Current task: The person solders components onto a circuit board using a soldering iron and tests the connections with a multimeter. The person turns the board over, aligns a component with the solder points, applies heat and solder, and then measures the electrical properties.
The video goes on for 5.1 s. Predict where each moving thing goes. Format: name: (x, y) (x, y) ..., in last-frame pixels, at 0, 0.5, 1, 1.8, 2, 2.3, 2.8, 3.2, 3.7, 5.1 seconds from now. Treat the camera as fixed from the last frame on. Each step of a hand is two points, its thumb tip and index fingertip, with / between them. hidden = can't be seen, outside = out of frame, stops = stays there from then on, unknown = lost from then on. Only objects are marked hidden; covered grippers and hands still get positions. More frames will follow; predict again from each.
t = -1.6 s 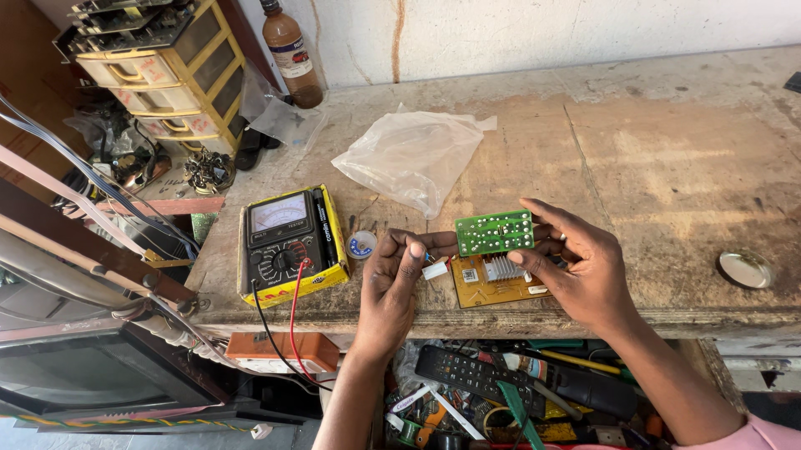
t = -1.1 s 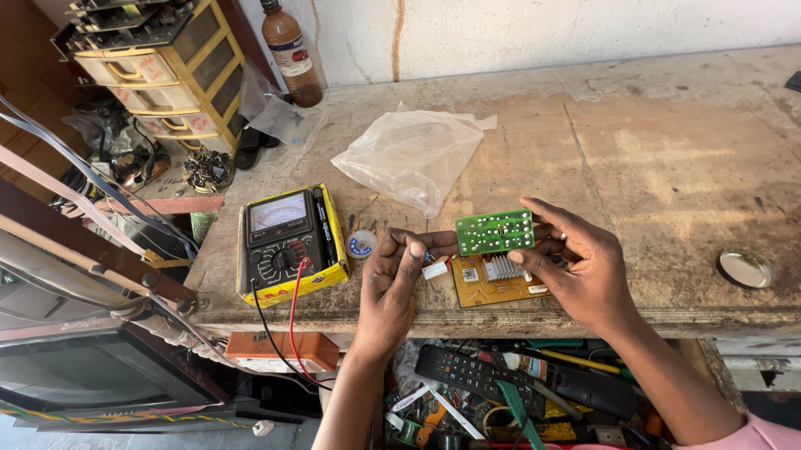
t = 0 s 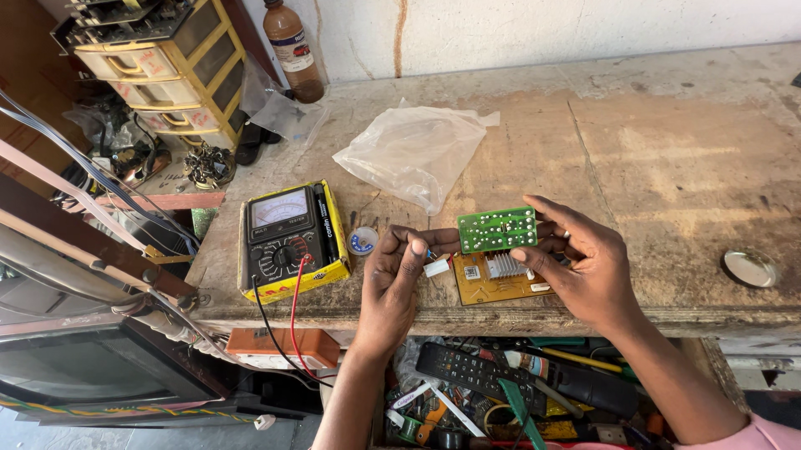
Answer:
small green circuit board: (498, 230) (498, 231) (498, 228) (555, 191) (552, 200) (552, 199) (553, 207) (553, 193) stops
small blue disc component: (431, 254) (430, 254) (429, 254) (438, 256) (440, 257) (440, 255) (439, 254) (440, 255) (440, 253) (480, 278)
yellow circuit board with heatsink: (504, 269) (504, 269) (504, 269) (504, 269) (504, 269) (504, 269) (504, 269) (504, 269) (505, 276) (526, 270)
left hand: (418, 241)/(432, 245) (419, 242)/(432, 246) (418, 241)/(430, 245) (429, 242)/(434, 247) (432, 243)/(436, 248) (432, 242)/(438, 246) (431, 242)/(437, 246) (431, 242)/(435, 247) (431, 241)/(434, 245) (472, 272)/(468, 275)
right hand: (520, 256)/(528, 200) (520, 256)/(528, 202) (519, 255)/(528, 199) (580, 213)/(594, 178) (574, 221)/(585, 189) (572, 223)/(584, 192) (574, 230)/(579, 202) (576, 246)/(567, 230) (570, 292)/(568, 283) (535, 304)/(542, 291)

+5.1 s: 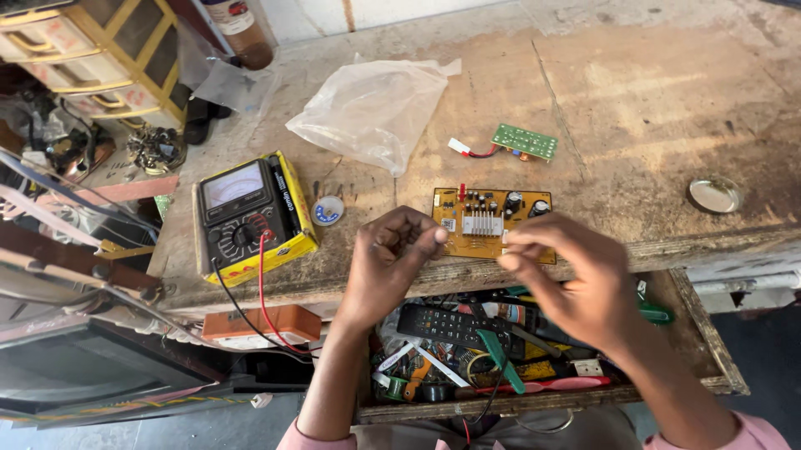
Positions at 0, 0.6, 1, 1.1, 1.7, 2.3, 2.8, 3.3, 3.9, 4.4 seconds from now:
yellow circuit board with heatsink: (493, 225) (472, 228) stops
left hand: (439, 234)/(437, 238) (436, 254)/(447, 240) stops
right hand: (504, 257)/(509, 244) (460, 258)/(464, 237) (454, 263)/(453, 231) stops

